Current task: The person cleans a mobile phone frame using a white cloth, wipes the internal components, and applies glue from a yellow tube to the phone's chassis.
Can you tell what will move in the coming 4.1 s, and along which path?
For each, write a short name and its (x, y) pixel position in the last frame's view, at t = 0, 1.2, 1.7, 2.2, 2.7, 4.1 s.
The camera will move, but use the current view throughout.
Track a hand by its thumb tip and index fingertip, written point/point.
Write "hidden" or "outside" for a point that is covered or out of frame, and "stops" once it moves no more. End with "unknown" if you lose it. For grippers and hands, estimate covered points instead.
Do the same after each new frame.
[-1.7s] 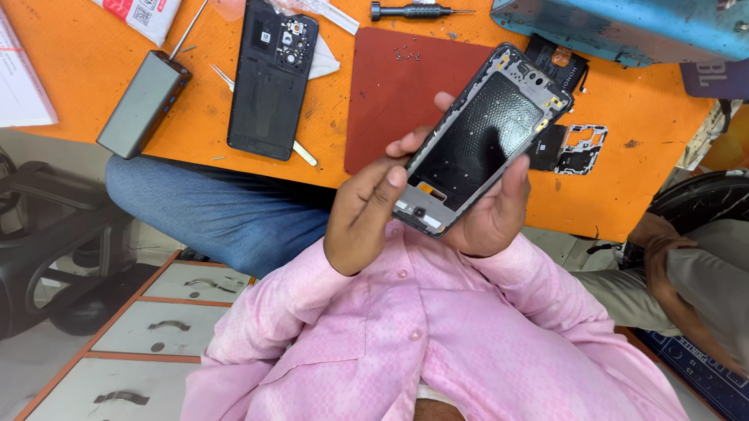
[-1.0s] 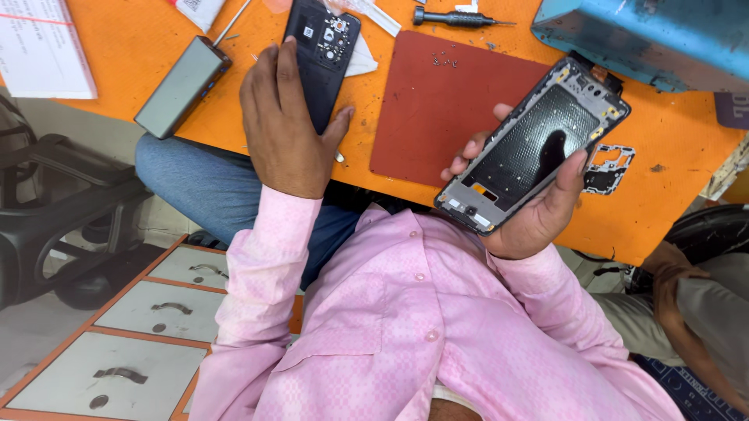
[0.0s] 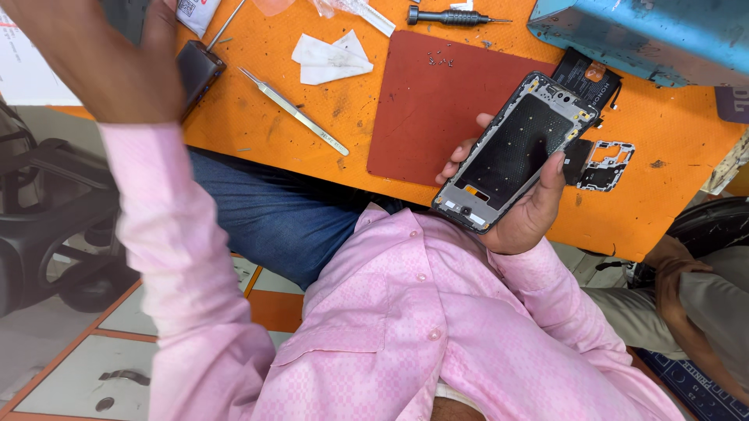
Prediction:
phone frame chassis: (515, 152) (440, 143) (419, 158) stops
white cloth: (331, 57) (295, 92) (294, 123) (310, 106) (313, 105) (318, 183)
left hand: (170, 25)/outside (301, 101)/(274, 79) (284, 114)/(272, 92) (301, 151)/(255, 104) (305, 120)/(279, 78) (328, 199)/(331, 150)
right hand: (570, 158)/(485, 123) (401, 169)/(446, 104) (356, 173)/(366, 83) (313, 83)/(330, 100) (353, 45)/(333, 94) (328, 170)/(313, 155)

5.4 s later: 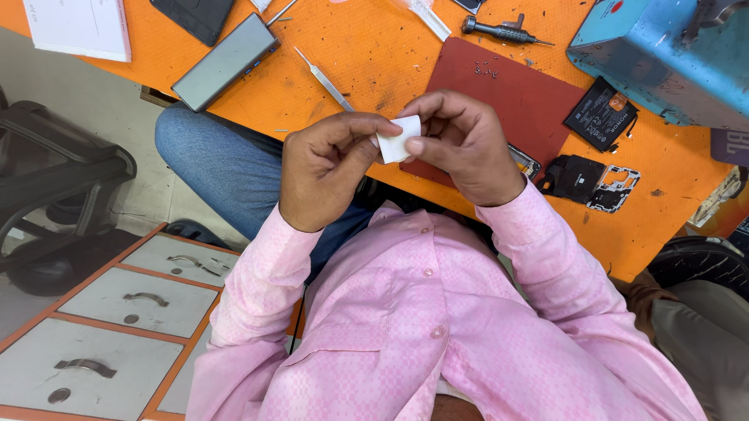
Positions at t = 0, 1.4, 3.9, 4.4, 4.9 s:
phone frame chassis: (486, 152) (486, 152) (531, 148) (534, 152) (532, 155)
white cloth: (398, 138) (423, 116) hidden hidden hidden
left hand: (377, 138)/(392, 126) (416, 132)/(418, 113) unknown
right hand: (411, 141)/(406, 117) (434, 154)/(437, 116) (582, 151)/(520, 110) (582, 152)/(523, 112) (581, 157)/(525, 119)

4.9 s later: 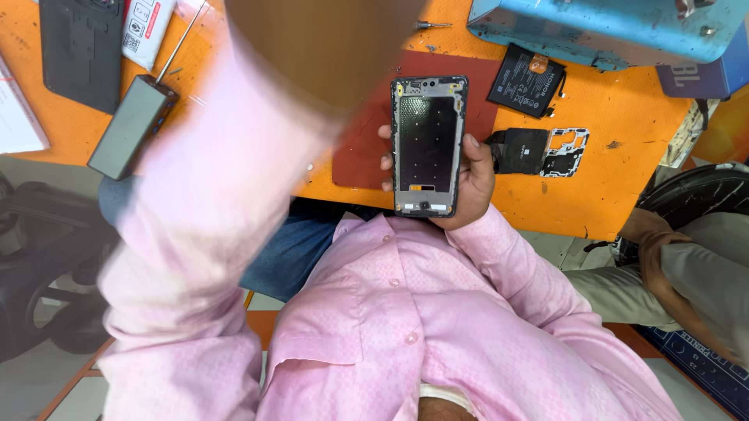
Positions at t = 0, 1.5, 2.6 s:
phone frame chassis: (427, 146) (442, 150) (446, 187)
left hand: (395, 28)/outside (439, 216)/(450, 191) (358, 172)/(358, 146)
right hand: (473, 136)/(413, 112) (493, 143)/(418, 126) (503, 175)/(410, 150)

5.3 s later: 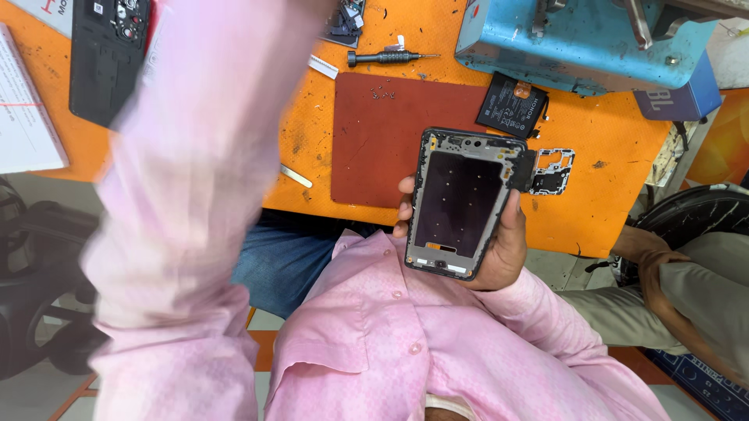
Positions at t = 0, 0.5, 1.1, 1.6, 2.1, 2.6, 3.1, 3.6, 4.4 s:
phone frame chassis: (463, 202) (456, 216) (452, 218) (453, 223) (452, 223) (446, 231) (449, 225) (454, 218) (459, 177)
white cloth: hidden (443, 167) (422, 167) (408, 173) (394, 178) (423, 171) (299, 148) (381, 180) (391, 143)
right hand: (524, 193)/(429, 161) (514, 218)/(446, 180) (509, 220)/(449, 187) (514, 212)/(438, 182) (513, 209)/(437, 182) (502, 215)/(439, 186) (509, 201)/(409, 190) (478, 237)/(418, 188) (470, 206)/(433, 149)

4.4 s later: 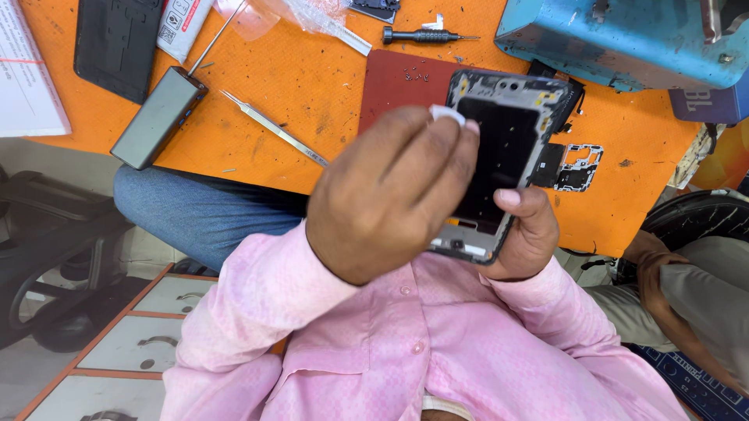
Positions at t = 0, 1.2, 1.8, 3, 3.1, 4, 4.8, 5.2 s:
phone frame chassis: (494, 164) (510, 142) (526, 126) (485, 126) (469, 127) (434, 179) (514, 142) (523, 129)
white cloth: (447, 116) (455, 147) (432, 169) (470, 229) (480, 205) (500, 136) (481, 240) (460, 234)
left hand: (439, 177)/(461, 130) (437, 205)/(463, 174) (424, 219)/(437, 192) (452, 257)/(480, 231) (457, 235)/(484, 206) (465, 210)/(489, 166) (457, 278)/(481, 251) (436, 250)/(462, 235)
right hand: (506, 195)/(466, 133) (562, 167)/(487, 101) (592, 146)/(499, 87) (591, 130)/(466, 87) (571, 137)/(450, 99) (537, 209)/(438, 159) (588, 155)/(498, 98) (588, 146)/(514, 92)

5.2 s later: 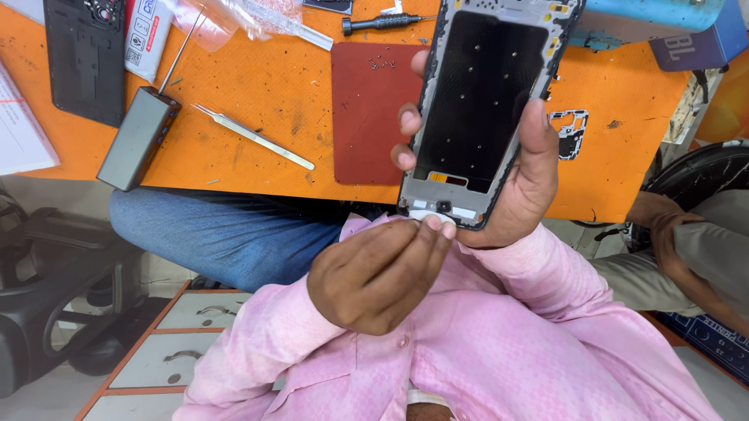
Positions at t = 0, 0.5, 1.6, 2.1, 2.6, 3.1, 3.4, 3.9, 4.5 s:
phone frame chassis: (482, 99) (459, 143) (445, 182) (447, 190) (454, 195) (451, 183) (455, 174) (484, 145) (478, 97)
white cloth: (431, 218) (412, 163) (392, 112) (370, 106) (345, 109) (401, 148) (401, 157) (418, 189) (451, 226)
left hand: (410, 237)/(432, 218) (405, 176)/(413, 156) (375, 150)/(389, 108) (370, 136)/(368, 107) (342, 137)/(346, 108) (381, 194)/(394, 141) (389, 186)/(398, 136) (408, 226)/(416, 190) (421, 252)/(439, 228)
right hand: (548, 107)/(470, 62) (475, 165)/(422, 105) (512, 176)/(408, 145) (510, 189)/(409, 151) (518, 195)/(412, 151) (507, 177)/(427, 142) (456, 203)/(433, 147) (473, 193)/(446, 102) (475, 140)/(435, 84)

